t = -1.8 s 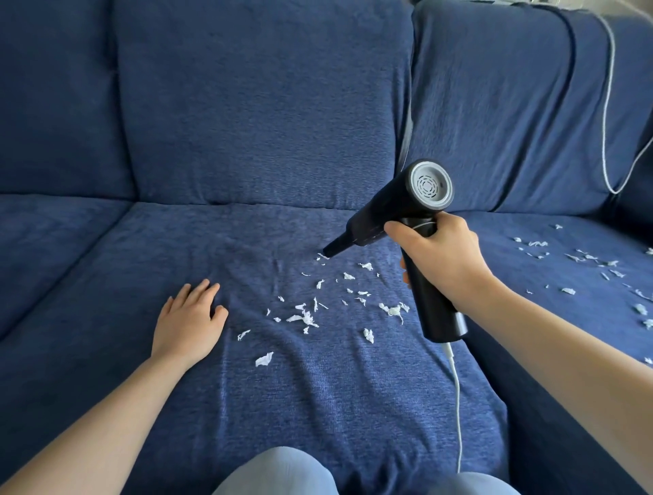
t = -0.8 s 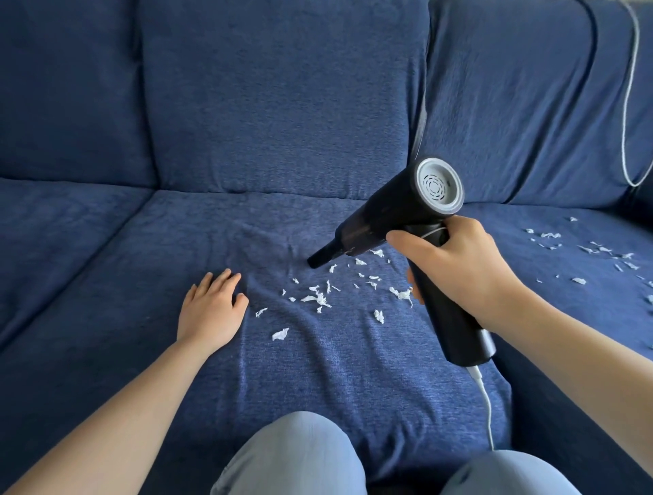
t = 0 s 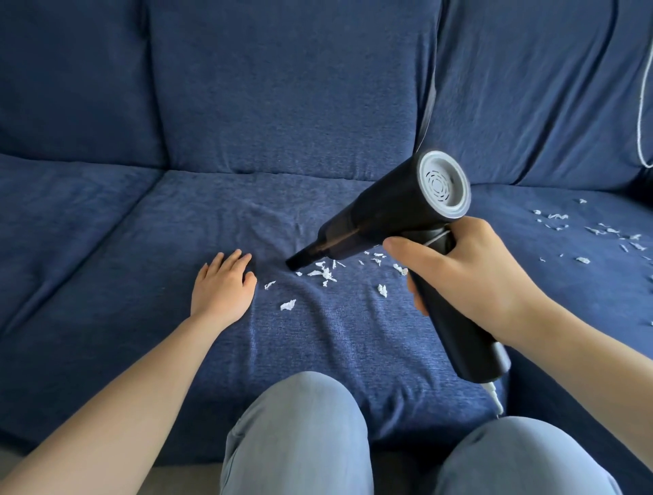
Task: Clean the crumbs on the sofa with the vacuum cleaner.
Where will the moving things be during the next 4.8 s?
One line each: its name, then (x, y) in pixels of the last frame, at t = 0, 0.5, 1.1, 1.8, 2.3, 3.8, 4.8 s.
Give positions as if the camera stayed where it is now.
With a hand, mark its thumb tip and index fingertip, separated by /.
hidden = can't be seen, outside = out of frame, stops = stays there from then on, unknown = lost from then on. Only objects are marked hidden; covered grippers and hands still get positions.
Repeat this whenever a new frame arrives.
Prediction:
black handheld vacuum cleaner: (410, 216) (413, 227) (453, 243) (468, 232) (506, 221) (477, 200) (495, 185)
left hand: (247, 270)/(246, 251) (245, 272)/(247, 253) (263, 267)/(266, 254) (288, 267)/(281, 250) (321, 263)/(315, 244) (321, 269)/(315, 250) (318, 269)/(314, 251)
right hand: (389, 243)/(413, 271) (390, 260)/(425, 293) (427, 280)/(479, 321) (446, 261)/(474, 287) (477, 243)/(505, 274) (457, 214)/(476, 237) (475, 199)/(490, 219)

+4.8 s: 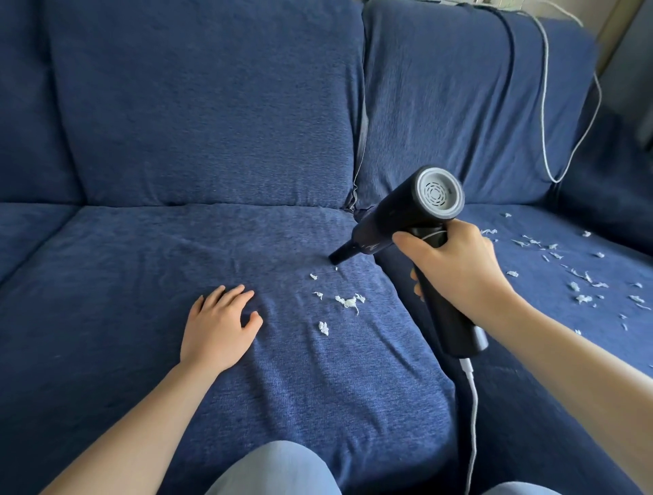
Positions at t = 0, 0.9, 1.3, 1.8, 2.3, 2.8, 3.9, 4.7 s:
black handheld vacuum cleaner: (416, 218) (429, 243) (471, 259) (498, 274) (504, 301) (506, 291) (627, 226) outside
left hand: (253, 311)/(250, 290) (252, 311)/(250, 290) (267, 310)/(265, 290) (300, 319)/(295, 295) (299, 319)/(295, 294) (296, 321)/(294, 296) (414, 286)/(418, 263) (416, 293)/(423, 270)
right hand: (400, 233)/(416, 253) (407, 262)/(431, 292) (445, 281)/(474, 309) (472, 297)/(499, 326) (477, 334)/(520, 374) (481, 321)/(519, 358) (590, 246)/(602, 264) (616, 249)/(635, 271)

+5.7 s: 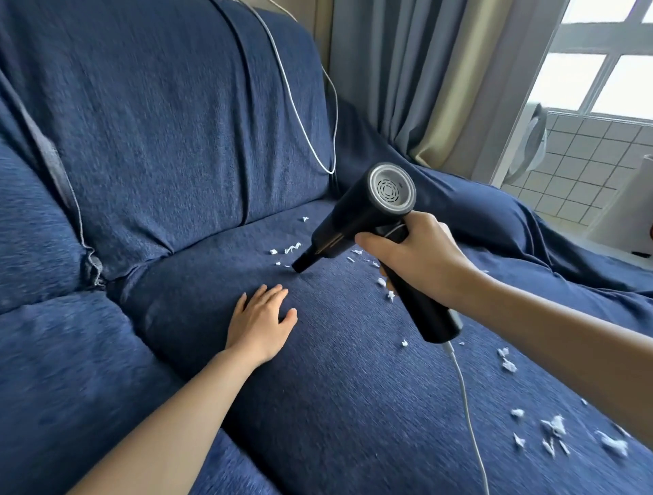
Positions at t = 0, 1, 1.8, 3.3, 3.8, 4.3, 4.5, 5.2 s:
black handheld vacuum cleaner: (373, 213) (373, 197) (370, 182) (406, 184) (414, 183) (425, 185) (441, 193) (413, 200)
left hand: (292, 305)/(285, 283) (300, 283)/(294, 267) (316, 263)/(308, 250) (320, 261)/(314, 247) (318, 262)/(314, 249) (317, 266)/(312, 253) (323, 277)/(318, 261) (324, 283)/(318, 264)
right hand: (360, 233)/(378, 247) (360, 212)/(373, 224) (355, 190)/(366, 201) (390, 184)/(396, 194) (399, 184)/(406, 194) (413, 188)/(419, 201) (428, 198)/(435, 211) (397, 206)/(406, 222)

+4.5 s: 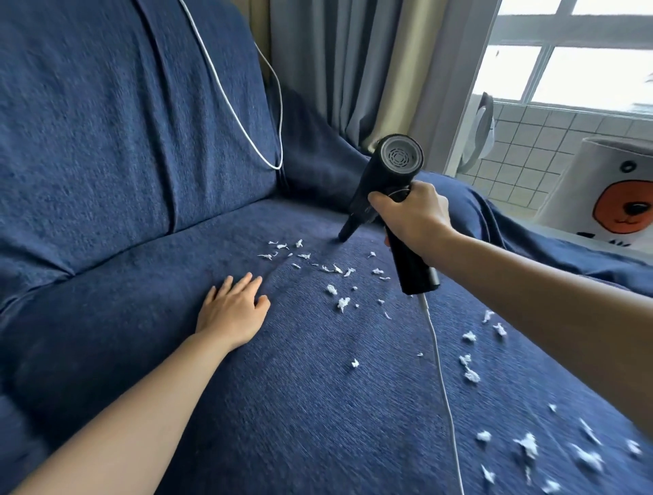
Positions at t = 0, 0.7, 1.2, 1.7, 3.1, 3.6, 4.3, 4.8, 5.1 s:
black handheld vacuum cleaner: (388, 184) (354, 194) (332, 192) (325, 193) (388, 205) (418, 208) (471, 234) (528, 256) (525, 257)
left hand: (262, 292)/(258, 272) (263, 298)/(257, 276) (264, 297)/(258, 274) (264, 298)/(257, 274) (263, 297)/(253, 275) (261, 299)/(251, 279) (316, 324)/(309, 296) stops
right hand: (372, 191)/(383, 205) (335, 203)/(347, 221) (314, 199)/(328, 219) (309, 203)/(324, 220) (367, 218)/(380, 235) (395, 222)/(411, 238) (447, 251)/(462, 270) (496, 270)/(514, 293) (496, 276)/(511, 295)

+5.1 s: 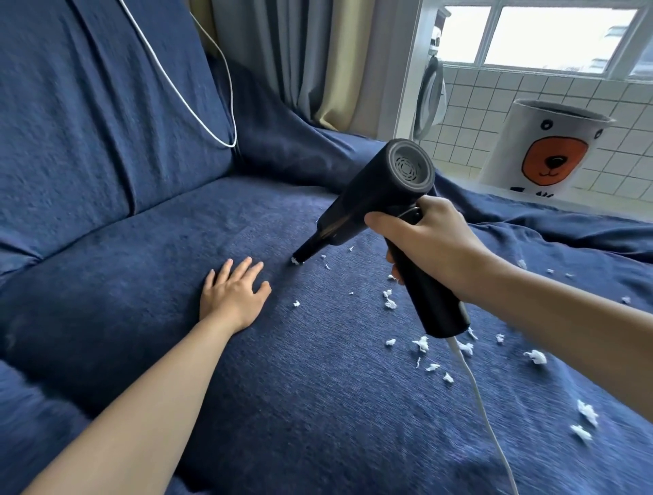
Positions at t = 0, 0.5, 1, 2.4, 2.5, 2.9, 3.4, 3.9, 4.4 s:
black handheld vacuum cleaner: (387, 199) (378, 203) (423, 218) (416, 191) (407, 192) (389, 180) (373, 165) (392, 162) (456, 162)
left hand: (265, 279)/(259, 259) (265, 280)/(259, 259) (273, 295)/(270, 274) (315, 284)/(301, 259) (316, 281)/(303, 256) (319, 270)/(309, 247) stops
right hand: (368, 215)/(381, 228) (358, 221)/(377, 236) (399, 243)/(414, 257) (397, 206)/(411, 220) (391, 204)/(403, 217) (373, 193)/(387, 203) (358, 171)/(368, 182) (374, 173)/(386, 186) (440, 175)/(450, 188)

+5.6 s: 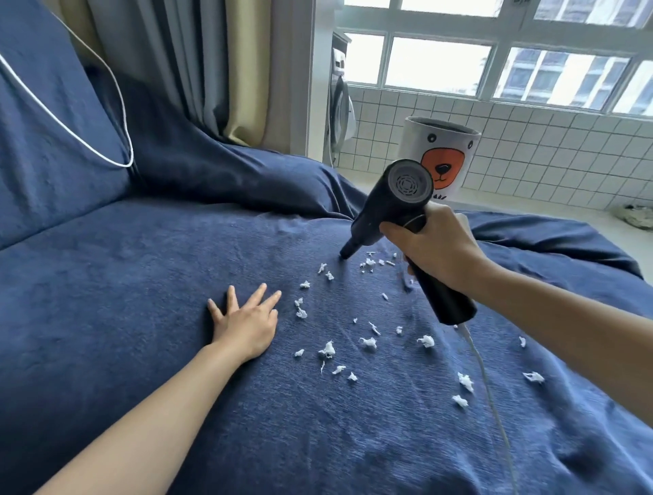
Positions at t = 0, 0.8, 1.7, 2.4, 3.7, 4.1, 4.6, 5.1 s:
black handheld vacuum cleaner: (396, 209) (435, 230) (426, 241) (436, 260) (569, 337) outside (541, 326) (614, 318)
left hand: (275, 307)/(277, 286) (273, 308)/(272, 287) (265, 318)/(263, 295) (263, 319)/(260, 296) (300, 340)/(279, 315) (296, 343)/(278, 320) (300, 343)/(279, 318) (334, 338)/(307, 315)
right hand: (383, 223)/(396, 230) (416, 246)/(431, 258) (402, 259)/(420, 272) (413, 281)/(431, 297) (539, 370)/(575, 400) (647, 433)/outside (509, 350)/(549, 387) (574, 344)/(606, 368)

